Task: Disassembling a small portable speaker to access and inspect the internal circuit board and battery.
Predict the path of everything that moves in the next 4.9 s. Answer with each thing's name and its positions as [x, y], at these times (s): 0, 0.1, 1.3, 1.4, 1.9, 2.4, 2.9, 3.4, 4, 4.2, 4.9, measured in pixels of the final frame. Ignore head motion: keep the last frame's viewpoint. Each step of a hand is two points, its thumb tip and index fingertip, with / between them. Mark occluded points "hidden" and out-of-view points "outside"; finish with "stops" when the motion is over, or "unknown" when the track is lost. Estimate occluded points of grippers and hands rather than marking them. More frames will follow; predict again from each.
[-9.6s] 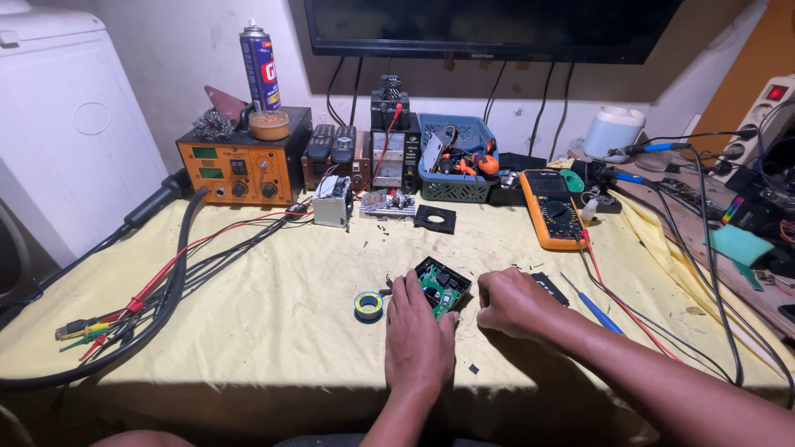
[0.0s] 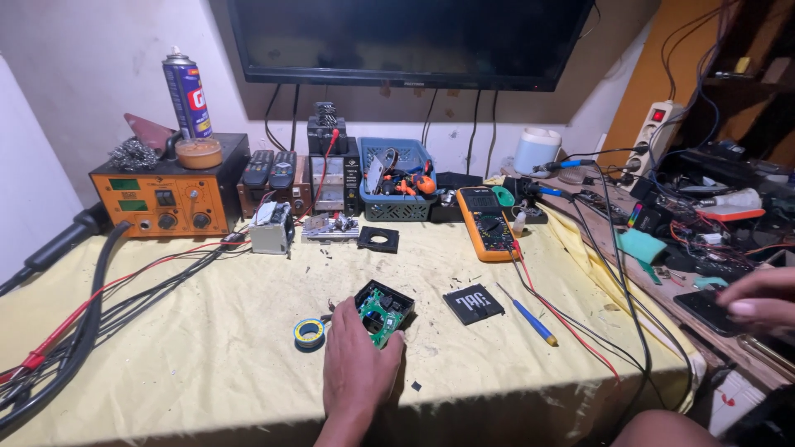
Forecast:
left hand: [396, 332]/[348, 299] [397, 332]/[345, 298] [395, 332]/[348, 285] stops
right hand: [734, 310]/[718, 304] [642, 314]/[629, 314] [408, 310]/[402, 316] [408, 309]/[402, 317] [407, 309]/[400, 319] [409, 308]/[399, 312] [409, 306]/[399, 308] [408, 310]/[399, 304] [410, 311]/[400, 298] stops

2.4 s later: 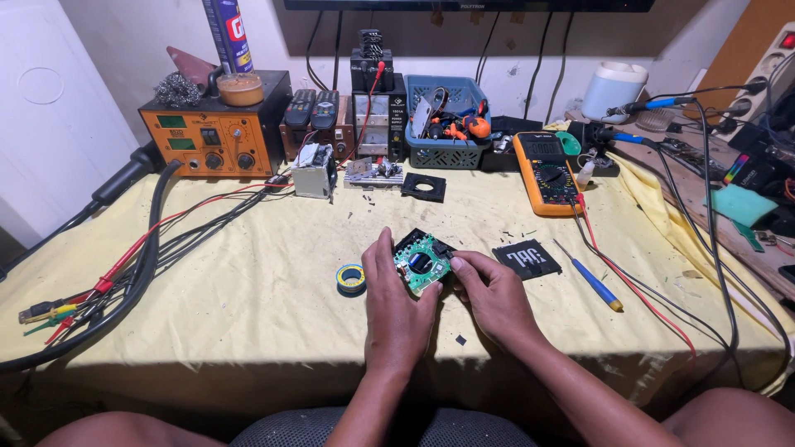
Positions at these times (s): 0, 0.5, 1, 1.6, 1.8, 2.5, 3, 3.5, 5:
right hand: [455, 261]/[444, 265] [456, 258]/[444, 260] [454, 263]/[444, 256] [456, 264]/[445, 250] [457, 263]/[444, 250] [458, 262]/[449, 248] [460, 263]/[447, 250] [460, 265]/[445, 252] [464, 263]/[451, 248]

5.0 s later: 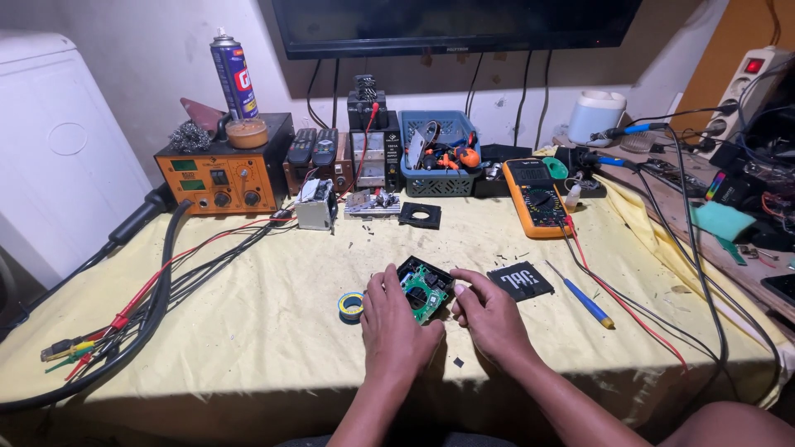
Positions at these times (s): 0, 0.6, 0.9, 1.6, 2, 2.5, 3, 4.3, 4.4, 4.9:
green circuit board: [420, 296] [417, 293] [420, 288] [415, 276] [399, 254] [394, 273] [390, 271] [424, 282] stops
left hand: [435, 321]/[393, 268] [429, 314]/[380, 277] [430, 313]/[388, 275] [423, 292]/[396, 281] [386, 259]/[398, 284] [375, 260]/[397, 283] [396, 288]/[389, 279] [403, 305]/[425, 286] [398, 312]/[425, 290] [395, 321]/[426, 295]

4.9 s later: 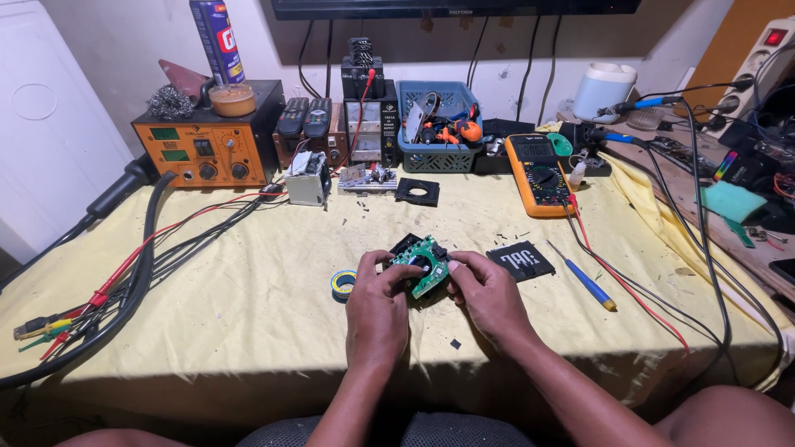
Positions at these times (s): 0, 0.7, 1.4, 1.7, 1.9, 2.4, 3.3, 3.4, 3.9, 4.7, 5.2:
left hand: [390, 301]/[423, 275] [395, 282]/[396, 242] [390, 282]/[390, 247] [390, 283]/[391, 247] [391, 285]/[394, 252] stops

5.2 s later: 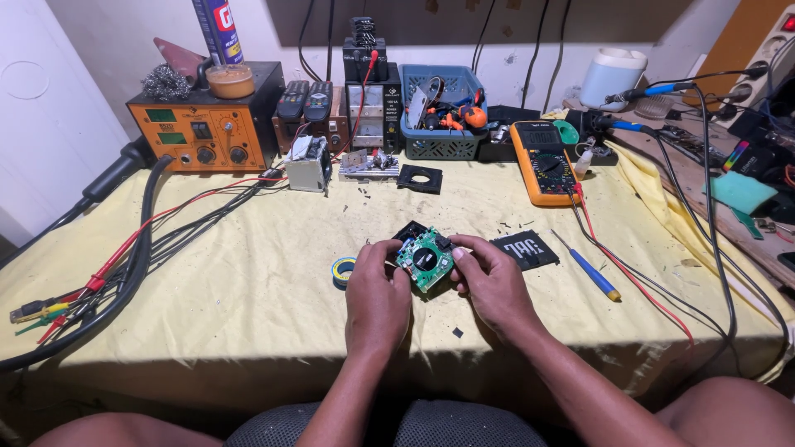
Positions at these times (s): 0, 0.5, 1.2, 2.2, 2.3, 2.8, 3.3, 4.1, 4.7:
black speaker housing: [424, 257] [425, 256] [423, 255] [426, 252] [426, 250] [428, 240] [439, 229] [431, 230] [430, 228]
green circuit board: [426, 260] [426, 259] [426, 262] [420, 255] [414, 252] [417, 242] [424, 228] stops
blue and yellow solder spool: [344, 272] [344, 272] [344, 272] [344, 272] [344, 272] [344, 272] [344, 272] [342, 247] [311, 218]
left hand: [394, 273]/[399, 243] [393, 274]/[399, 243] [383, 266]/[397, 242] [433, 275]/[399, 233] [430, 269]/[391, 230] [431, 260]/[389, 221] [439, 241]/[397, 214] [360, 257]/[340, 237] [329, 222]/[302, 207]
right hand: [456, 253]/[445, 239] [456, 254]/[446, 240] [454, 256]/[445, 241] [467, 244]/[446, 242] [469, 248]/[454, 241] [435, 271]/[445, 215] [441, 256]/[454, 213] [432, 261]/[454, 214] [433, 259]/[453, 213]

